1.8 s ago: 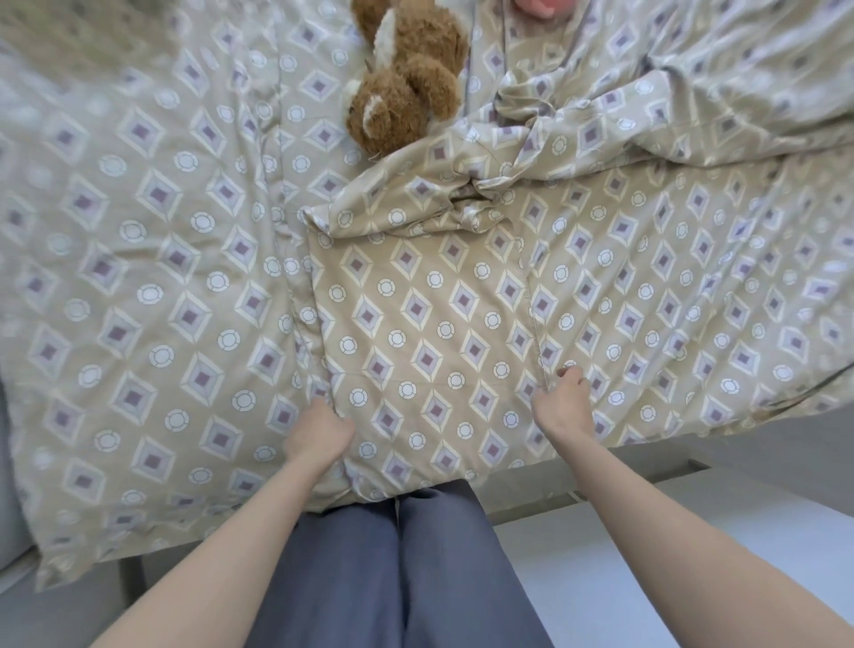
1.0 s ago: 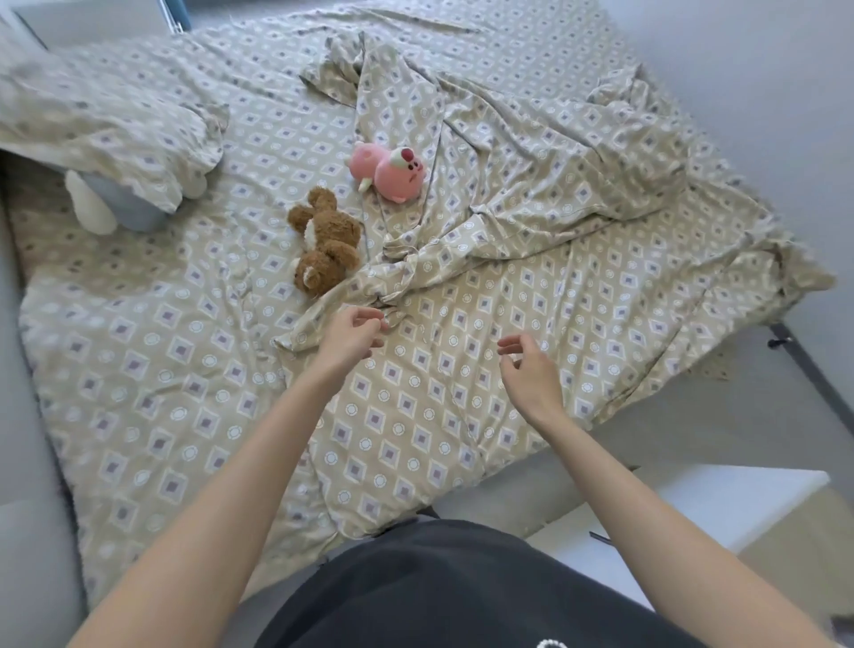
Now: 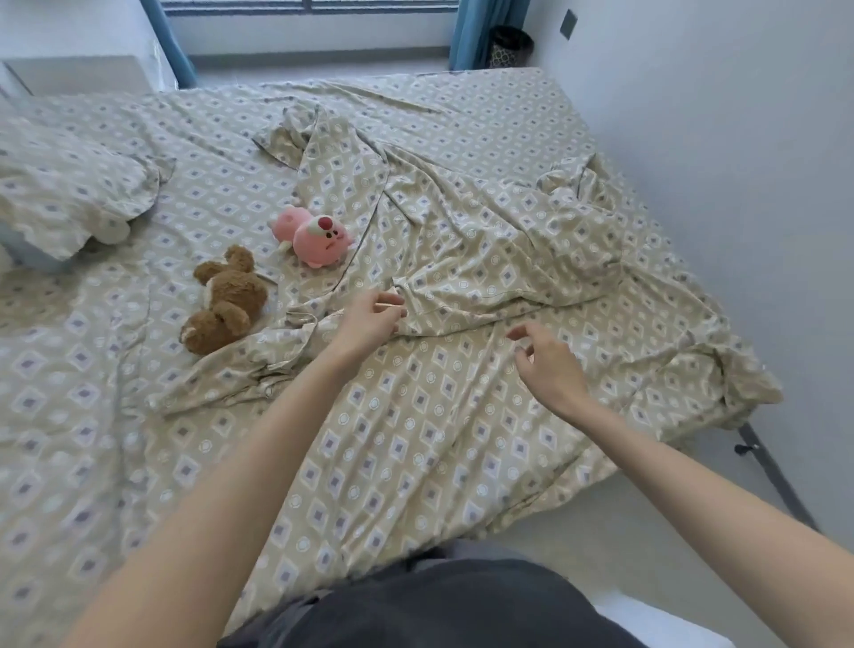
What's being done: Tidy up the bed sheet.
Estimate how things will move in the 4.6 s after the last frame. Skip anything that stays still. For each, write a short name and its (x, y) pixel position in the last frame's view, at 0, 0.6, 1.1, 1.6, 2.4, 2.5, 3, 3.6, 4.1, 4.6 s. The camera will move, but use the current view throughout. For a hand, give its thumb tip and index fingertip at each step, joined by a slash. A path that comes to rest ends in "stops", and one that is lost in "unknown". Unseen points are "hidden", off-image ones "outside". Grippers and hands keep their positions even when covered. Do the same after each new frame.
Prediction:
beige patterned top sheet: (447, 314) (447, 314) (447, 314) (458, 312) (464, 333) (469, 331) (472, 328) (477, 339) (494, 356) (494, 334)
left hand: (395, 306)/(401, 298) (527, 281)/(529, 276) (610, 288)/(606, 285) (653, 351)/(646, 345) (653, 415)/(632, 396) (668, 426)/(644, 398) (736, 472)/(712, 425) (745, 468)/(732, 459) (732, 482)/(720, 471) (756, 406)/(747, 398)
right hand: (520, 346)/(509, 336) (641, 352)/(624, 343) (695, 339)/(678, 337) (724, 344)/(695, 343) (696, 387)/(690, 387) (717, 400)/(701, 403) (782, 425)/(787, 429) (819, 420)/(802, 424) (796, 439)/(772, 433) (812, 392)/(794, 386)

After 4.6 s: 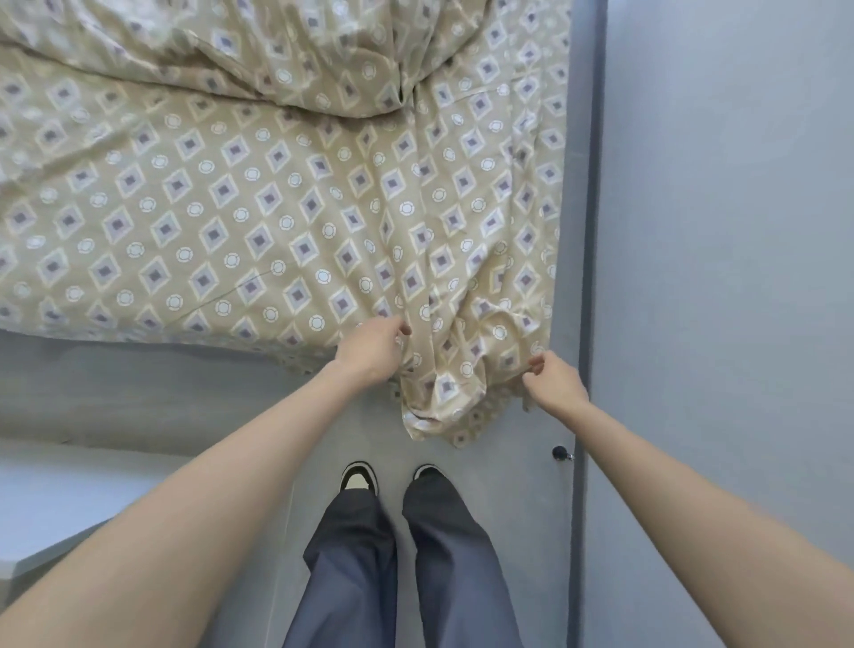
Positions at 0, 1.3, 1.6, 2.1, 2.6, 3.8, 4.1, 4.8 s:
beige patterned top sheet: (294, 167) (343, 187) (345, 199) (348, 166) (264, 64) stops
left hand: (390, 337)/(406, 328) (502, 327)/(495, 319) (505, 353)/(504, 335) (542, 331)/(543, 312) (767, 114)/(755, 87) outside outside outside
right hand: (532, 375)/(530, 361) (590, 330)/(588, 350) (607, 356)/(608, 364) (639, 379)/(635, 366) outside outside outside outside

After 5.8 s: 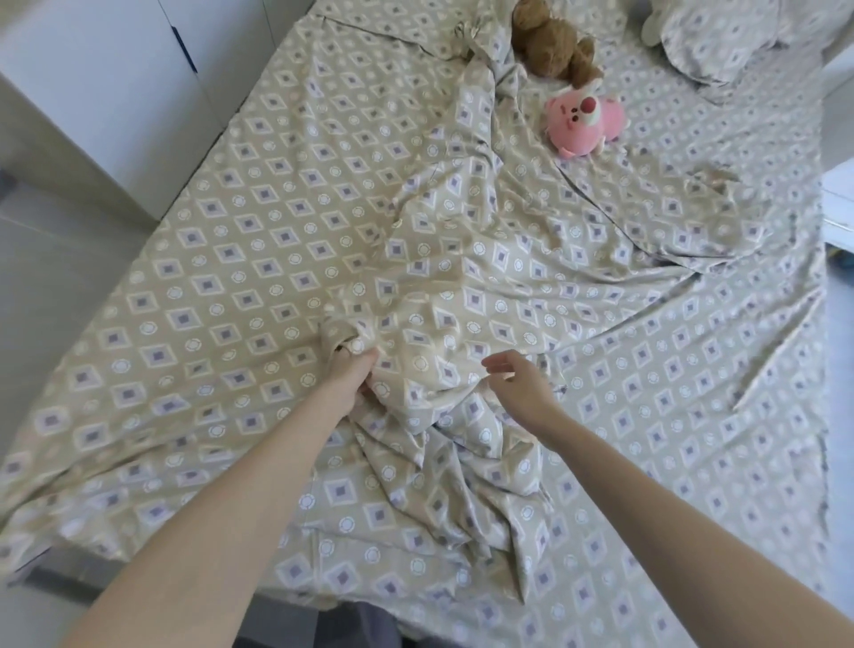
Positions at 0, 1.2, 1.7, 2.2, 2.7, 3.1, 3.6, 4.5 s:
beige patterned top sheet: (387, 301) (538, 341) (636, 380) (736, 468) (787, 528) (780, 527) outside outside
left hand: (377, 349)/(371, 357) outside outside outside outside outside outside outside
right hand: (499, 374)/(484, 360) outside outside outside outside outside outside outside

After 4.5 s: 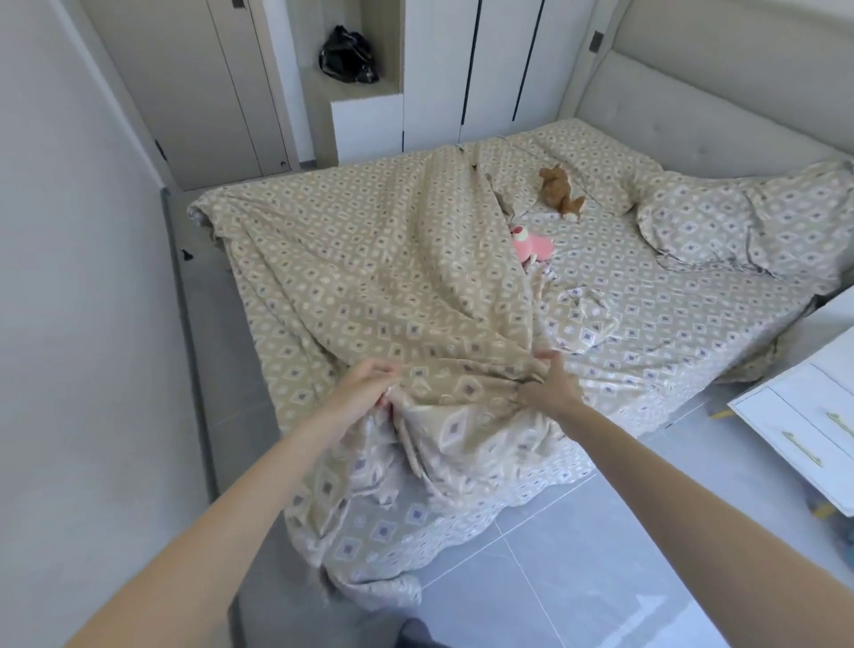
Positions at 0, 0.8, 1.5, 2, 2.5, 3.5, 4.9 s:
beige patterned top sheet: (400, 307) (318, 375) (395, 373) (392, 442) (416, 440) (372, 462) (377, 422)
left hand: (396, 372)/(399, 372) (282, 476)/(295, 476) (419, 530)/(402, 504) outside outside outside outside
right hand: (517, 393)/(529, 358) (412, 480)/(388, 479) (554, 476)/(538, 470) (421, 605)/(424, 557) (443, 521)/(424, 508) (440, 615)/(426, 610) (441, 611)/(427, 594)

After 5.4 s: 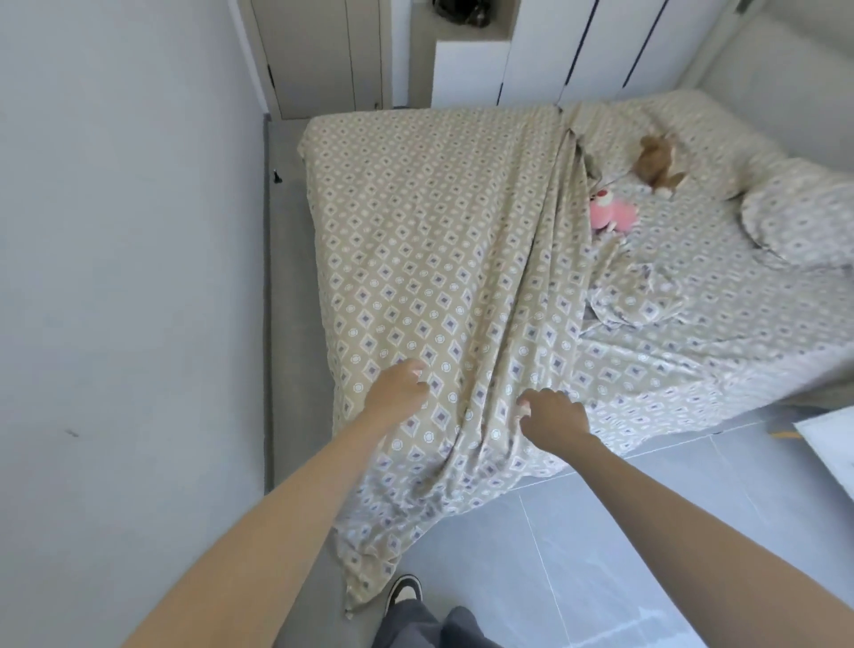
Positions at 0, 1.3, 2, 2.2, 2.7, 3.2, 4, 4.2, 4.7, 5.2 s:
beige patterned top sheet: (454, 287) (454, 287) (454, 287) (454, 287) (454, 287) (463, 249) (508, 217) (532, 209) (588, 198) (632, 214)
pink plush bear: (611, 211) (611, 211) (611, 211) (611, 211) (611, 211) (590, 216) (673, 192) (723, 159) (716, 166) (716, 166)
left hand: (421, 383)/(424, 361) (779, 249)/(767, 245) (732, 254)/(712, 256) (730, 256)/(712, 257) (676, 248)/(655, 246) (638, 269)/(606, 259) (665, 225)/(657, 230) (695, 204)/(692, 212) (777, 183)/(794, 176) outside
right hand: (530, 414)/(518, 397) outside/(853, 283) (825, 237)/(803, 240) (808, 228)/(787, 232) (704, 217)/(687, 212) (629, 225)/(619, 202) (724, 171)/(718, 180) (767, 138)/(758, 147) (814, 206)/(783, 202) (850, 223)/(810, 213)

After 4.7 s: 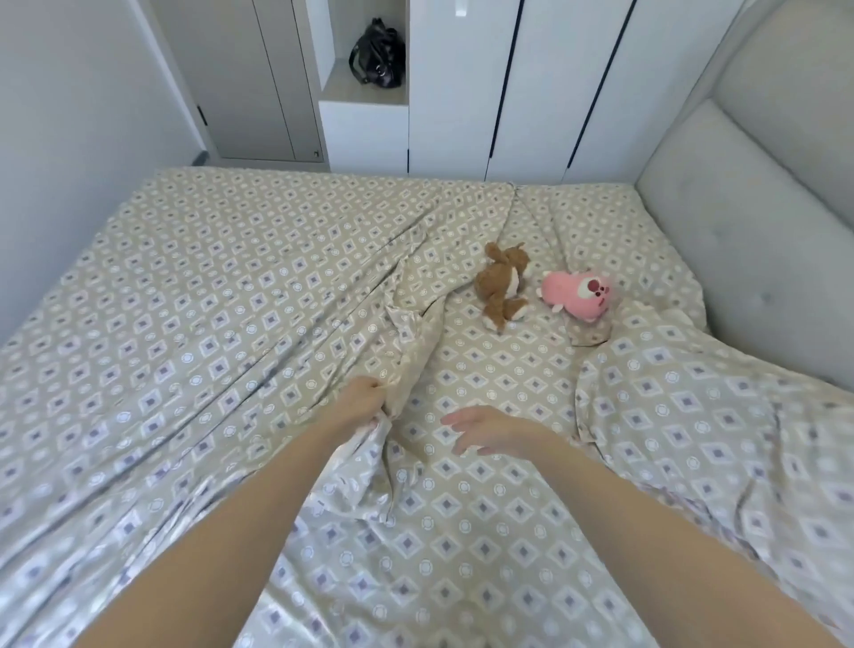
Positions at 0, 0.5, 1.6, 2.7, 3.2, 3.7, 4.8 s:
beige patterned top sheet: (233, 341) (205, 392) (285, 602) outside outside outside (480, 523)
left hand: (373, 406)/(381, 406) (387, 456)/(400, 457) outside outside outside outside (549, 601)/(553, 586)
right hand: (455, 452)/(439, 424) (372, 542)/(387, 480) outside outside outside outside outside/(664, 630)

